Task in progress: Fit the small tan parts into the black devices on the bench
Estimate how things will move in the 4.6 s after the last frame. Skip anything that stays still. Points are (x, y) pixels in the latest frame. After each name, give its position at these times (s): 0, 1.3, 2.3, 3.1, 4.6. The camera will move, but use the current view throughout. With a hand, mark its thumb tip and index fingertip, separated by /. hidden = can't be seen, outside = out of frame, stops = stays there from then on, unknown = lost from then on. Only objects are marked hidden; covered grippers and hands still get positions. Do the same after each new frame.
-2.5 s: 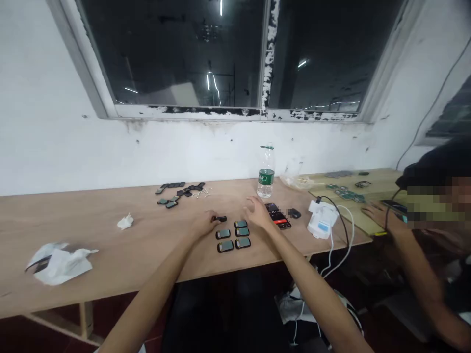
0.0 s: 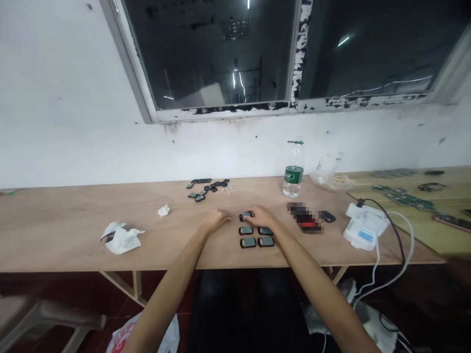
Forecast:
left hand: (232, 218)/(233, 219) (258, 214)/(261, 216) (251, 210)/(253, 209) (230, 222)/(230, 216) (259, 229)/(264, 227)
right hand: (244, 218)/(242, 216) (263, 209)/(263, 208) (262, 210)/(262, 210) (268, 210)/(265, 212) (267, 221)/(269, 220)

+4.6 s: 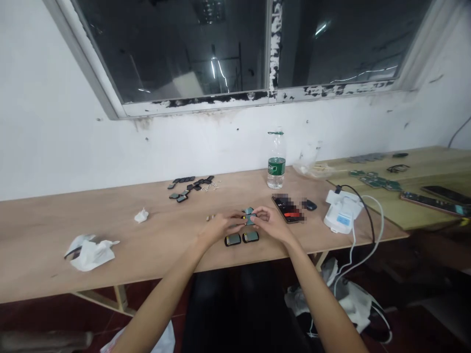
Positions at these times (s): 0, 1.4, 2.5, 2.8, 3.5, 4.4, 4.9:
left hand: (242, 225)/(248, 223) (200, 218)/(201, 216) (238, 239)/(242, 234) (238, 243)/(242, 236) (238, 245)/(244, 237) (197, 225)/(200, 214) (204, 223)/(209, 215)
right hand: (249, 217)/(252, 216) (256, 218)/(258, 219) (246, 230)/(246, 227) (244, 231)/(243, 231) (243, 232)/(244, 231) (258, 225)/(257, 224) (236, 242)/(231, 239)

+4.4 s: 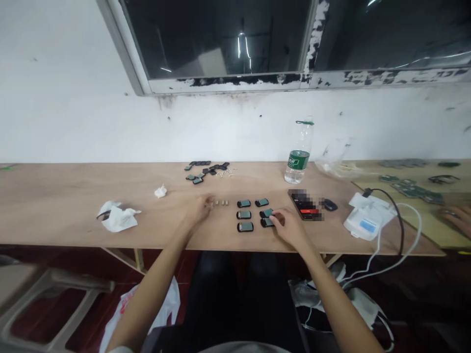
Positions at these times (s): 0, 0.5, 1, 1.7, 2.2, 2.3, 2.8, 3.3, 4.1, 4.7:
black device with grey-green face: (245, 227) (245, 227) (244, 227) (248, 215) (248, 218) (248, 219) (245, 219) (242, 224) (243, 227) (244, 228)
left hand: (210, 207)/(213, 198) (217, 206)/(222, 200) (225, 208)/(223, 197) (240, 223)/(245, 218) (240, 228)/(245, 224) (240, 227)/(245, 222) (231, 214)/(233, 210) (227, 210)/(224, 214) (244, 232)/(248, 230) (239, 211)/(245, 208)
right hand: (271, 216)/(270, 216) (248, 229)/(242, 226) (248, 233)/(243, 226) (248, 221)/(241, 216) (247, 222)/(242, 217) (247, 221)/(242, 217) (247, 221)/(245, 217) (251, 214)/(246, 209) (245, 215)/(244, 216) (245, 209)/(240, 209)

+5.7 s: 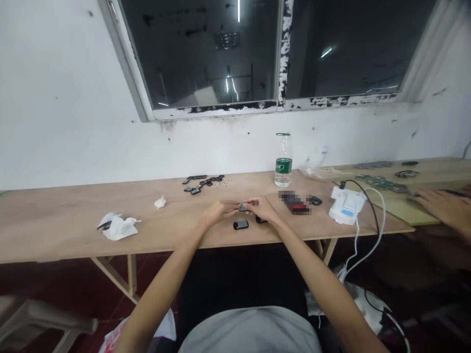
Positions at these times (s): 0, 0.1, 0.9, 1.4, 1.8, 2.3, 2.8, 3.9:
black device with grey-green face: (261, 219) (261, 219) (261, 219) (261, 219) (263, 218) (262, 221) (259, 219) (246, 212)
left hand: (238, 211)/(242, 209) (238, 210)/(241, 208) (217, 213)/(216, 213) (220, 213)/(219, 212) (236, 226)/(238, 224) (224, 207)/(227, 207) (218, 213)/(221, 211) (244, 213)/(245, 211)
right hand: (241, 205)/(240, 206) (241, 205)/(239, 205) (245, 209)/(243, 210) (266, 212)/(262, 212) (267, 221)/(266, 219) (265, 225)/(265, 220) (261, 226)/(260, 219) (245, 211)/(245, 210)

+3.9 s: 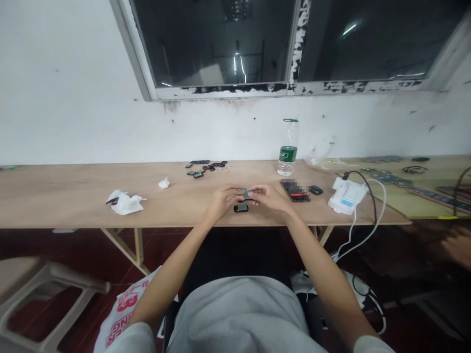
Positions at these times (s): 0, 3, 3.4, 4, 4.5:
black device with grey-green face: (247, 195) (263, 205) stops

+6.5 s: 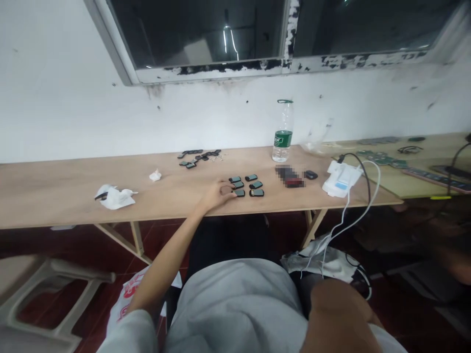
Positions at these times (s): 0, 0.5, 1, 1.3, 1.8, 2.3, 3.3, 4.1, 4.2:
black device with grey-green face: (255, 184) (257, 183) (258, 183) (261, 181) (262, 181) (240, 180) (237, 182) (247, 175) (246, 176)
left hand: (237, 193)/(236, 187) (218, 186)/(221, 182) (218, 191)/(219, 192) (218, 192)/(220, 193) (220, 191)/(224, 188) (239, 185)/(238, 174) (236, 181)/(237, 176) (215, 189)/(218, 190) (215, 189)/(219, 188)

